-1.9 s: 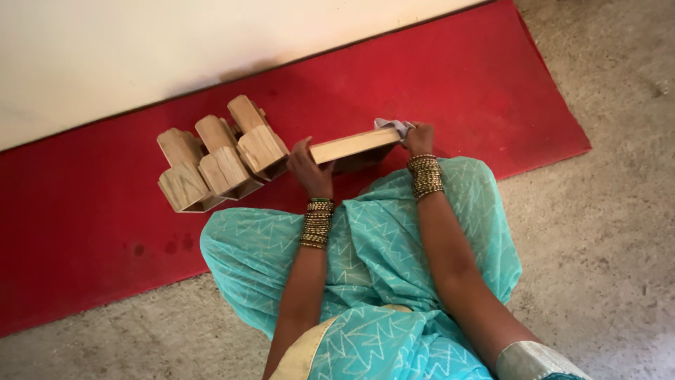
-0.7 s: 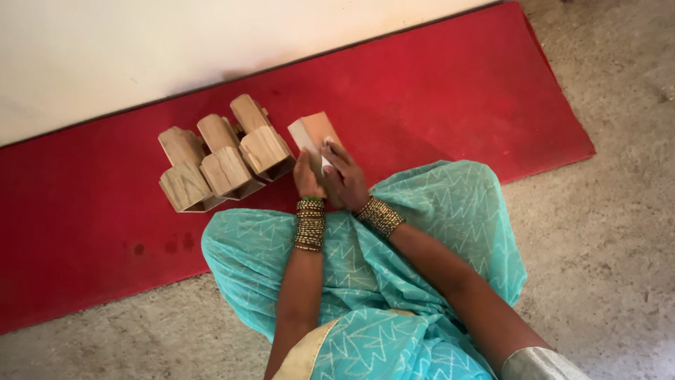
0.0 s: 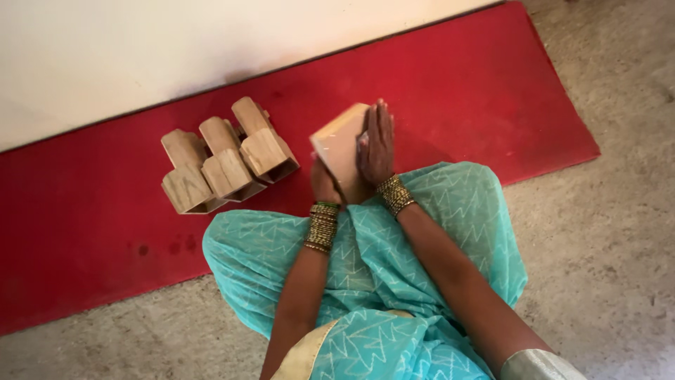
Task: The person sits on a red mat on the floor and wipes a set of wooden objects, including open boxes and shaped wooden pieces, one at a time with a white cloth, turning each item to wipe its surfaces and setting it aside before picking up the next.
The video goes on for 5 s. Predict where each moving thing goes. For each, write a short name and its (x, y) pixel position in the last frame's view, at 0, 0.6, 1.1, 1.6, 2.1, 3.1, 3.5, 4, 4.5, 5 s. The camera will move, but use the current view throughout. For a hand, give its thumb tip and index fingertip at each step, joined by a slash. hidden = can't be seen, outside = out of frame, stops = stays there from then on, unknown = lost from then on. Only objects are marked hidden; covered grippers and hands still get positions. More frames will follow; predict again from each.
shallow rectangular wooden box: (346, 151) (346, 154) (345, 123) (348, 146) (359, 119) (426, 113) stops
small white cloth: (363, 139) (376, 129) (347, 141) hidden hidden (394, 137) (362, 140) (320, 166) (338, 160) (355, 154)
wooden holder with hexagonal compartments: (264, 140) (264, 140) (264, 140) (264, 140) (264, 140) (320, 135) (338, 138) (337, 139) (329, 141) (331, 143)
left hand: (311, 147)/(330, 138) (324, 157)/(328, 142) (340, 148)/(329, 133) (340, 142)/(324, 134) (332, 143)/(324, 124) (326, 154)/(296, 122) (347, 164)/(321, 132) (337, 159)/(297, 132) (342, 179)/(295, 136) (341, 187)/(332, 149)
right hand: (358, 135)/(369, 102) (381, 114)/(383, 109) (359, 129)/(356, 131) (358, 127)/(361, 132) (355, 145)/(363, 140) (401, 96)/(395, 114) (351, 125)/(352, 108) (309, 150)/(317, 114) (327, 146)/(345, 114) (344, 137)/(363, 114)

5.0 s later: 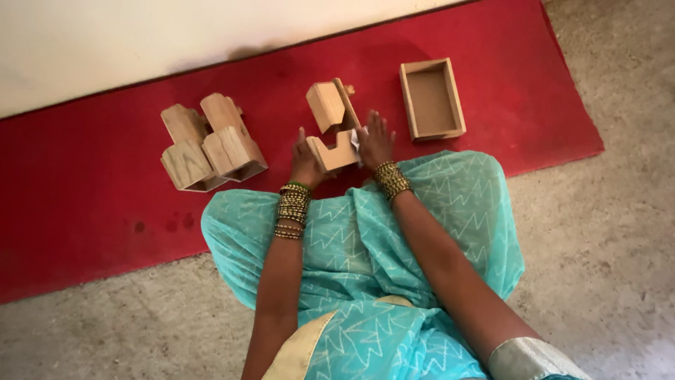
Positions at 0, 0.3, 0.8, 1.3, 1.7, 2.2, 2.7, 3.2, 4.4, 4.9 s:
small white cloth: (358, 139) (321, 154) (355, 151) (364, 150) (389, 133) (386, 117) (353, 122) (359, 114) (326, 141) (361, 124)
wooden holder with hexagonal compartments: (334, 127) (338, 123) (335, 126) (337, 125) (323, 130) (336, 137) (336, 137) (337, 133) (340, 118) (346, 115)
left hand: (342, 172)/(335, 133) (337, 153)/(302, 116) (343, 163)/(316, 118) (347, 163)/(313, 122) (317, 134)/(299, 117) (306, 129)/(318, 131) (303, 129)/(305, 115) (308, 132)/(305, 124) (299, 129)/(324, 127) (310, 130)/(336, 135)
right hand: (347, 121)/(368, 99) (309, 148)/(321, 109) (345, 123)/(362, 97) (356, 108)/(354, 127) (387, 101)/(377, 100) (396, 97)/(382, 96) (353, 115)/(347, 83) (355, 112)/(350, 87) (328, 148)/(321, 126) (361, 118)/(364, 98)

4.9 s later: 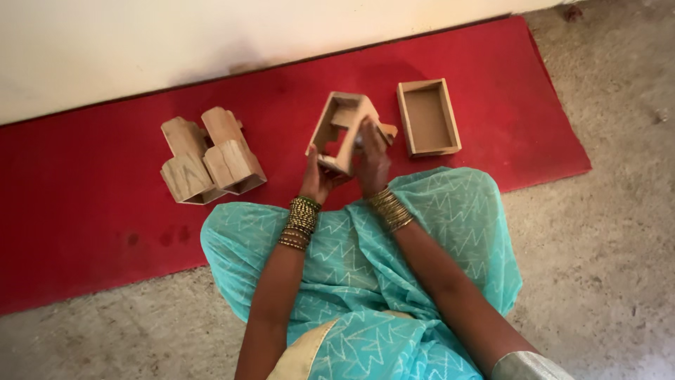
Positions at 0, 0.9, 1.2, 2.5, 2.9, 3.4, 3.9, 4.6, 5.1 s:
small white cloth: (360, 139) (335, 152) (352, 148) (348, 131) (313, 135) (329, 130) (339, 148) (339, 174) (361, 151)
wooden holder with hexagonal compartments: (346, 131) (341, 126) (344, 126) (340, 139) (341, 135) (337, 140) (332, 139) (332, 142) (335, 145)
left hand: (309, 144)/(334, 150) (292, 140)/(330, 135) (299, 141)/(338, 140) (316, 140)/(330, 132) (280, 148)/(318, 132) (302, 139)/(321, 128) (286, 135)/(303, 130) (288, 138)/(306, 134) (290, 134)/(308, 135)
right hand: (360, 134)/(363, 115) (342, 156)/(334, 139) (352, 153)/(352, 132) (341, 141)/(344, 118) (309, 169)/(301, 142) (334, 133)/(332, 122) (337, 156)/(335, 144) (341, 149)/(335, 138) (370, 132)/(364, 127)

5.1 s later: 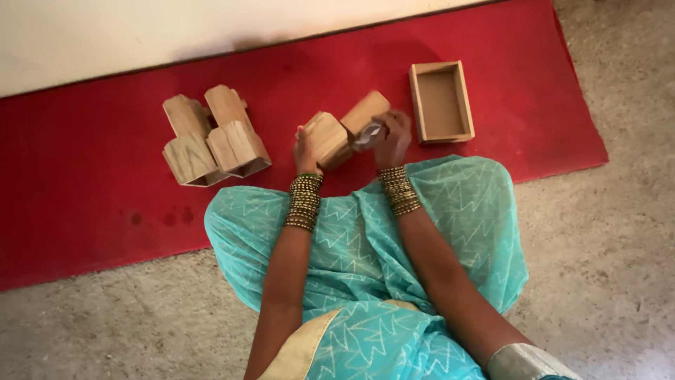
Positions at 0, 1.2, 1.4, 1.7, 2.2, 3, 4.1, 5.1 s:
small white cloth: (369, 135) (398, 114) (394, 107) (395, 111) (397, 107) (396, 131) (388, 121) (399, 122)
wooden holder with hexagonal compartments: (343, 129) (349, 141) (349, 139) (350, 138) (349, 137) (350, 136) (361, 128) (352, 128)
left hand: (296, 115)/(314, 117) (306, 115)/(323, 124) (310, 117)/(322, 124) (314, 119)/(322, 124) (319, 122)/(324, 123) (319, 119)/(325, 124) (354, 163)/(349, 157) (343, 142)/(330, 136)
right hand: (380, 115)/(373, 110) (368, 109)/(377, 101) (367, 109)/(374, 105) (393, 94)/(388, 95) (381, 89)/(396, 78) (397, 110)/(406, 108) (388, 111)/(393, 103) (391, 111)/(392, 106)

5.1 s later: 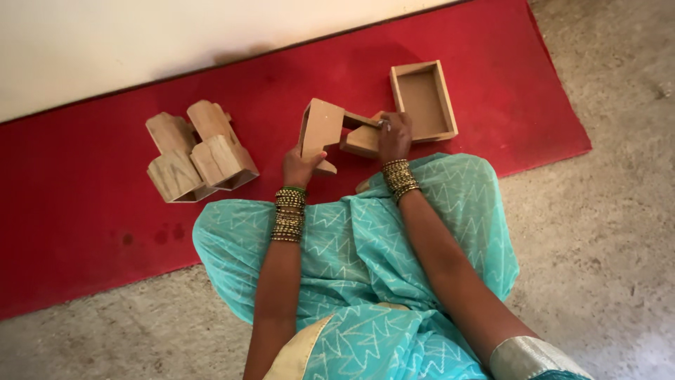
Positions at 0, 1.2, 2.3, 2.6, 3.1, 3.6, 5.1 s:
small white cloth: (384, 125) hidden (392, 120) (390, 132) (358, 140) (345, 165) hidden
wooden holder with hexagonal compartments: (339, 133) (339, 135) (335, 143) (343, 132) (326, 129) (329, 126) (469, 101)
left hand: (330, 148)/(317, 142) (324, 162)/(316, 133) (323, 143)/(314, 137) (337, 152)/(323, 118) (271, 127)/(299, 124) (289, 133)/(316, 127) (331, 161)/(333, 149)
right hand: (375, 114)/(376, 109) (353, 155)/(366, 113) (391, 104)/(387, 100) (386, 106)/(387, 113) (353, 117)/(344, 114) (332, 129)/(326, 130) (490, 79)/(499, 86)

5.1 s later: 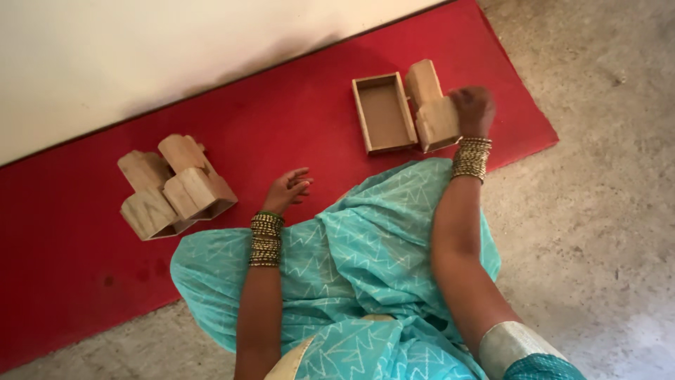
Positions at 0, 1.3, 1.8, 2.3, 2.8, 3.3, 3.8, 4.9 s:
small white cloth: hidden (389, 113) (346, 149) (310, 152) hidden hidden hidden hidden
wooden holder with hexagonal compartments: (194, 178) (202, 167) (290, 147) (285, 147) (287, 145) (286, 145) (287, 145) (292, 146)
left hand: (309, 179)/(310, 166) (218, 168)/(177, 155) (289, 156)/(253, 146) (264, 147)/(256, 151) (247, 149)/(255, 145) (251, 148)/(255, 144) (253, 148)/(257, 144) (279, 139)/(282, 143)
right hand: (451, 84)/(461, 90) (375, 107)/(382, 102) (349, 109)/(340, 114) (289, 146)/(301, 118) (273, 168)/(276, 137) (266, 180)/(270, 146) (266, 178)/(280, 135) (317, 136)/(319, 136)

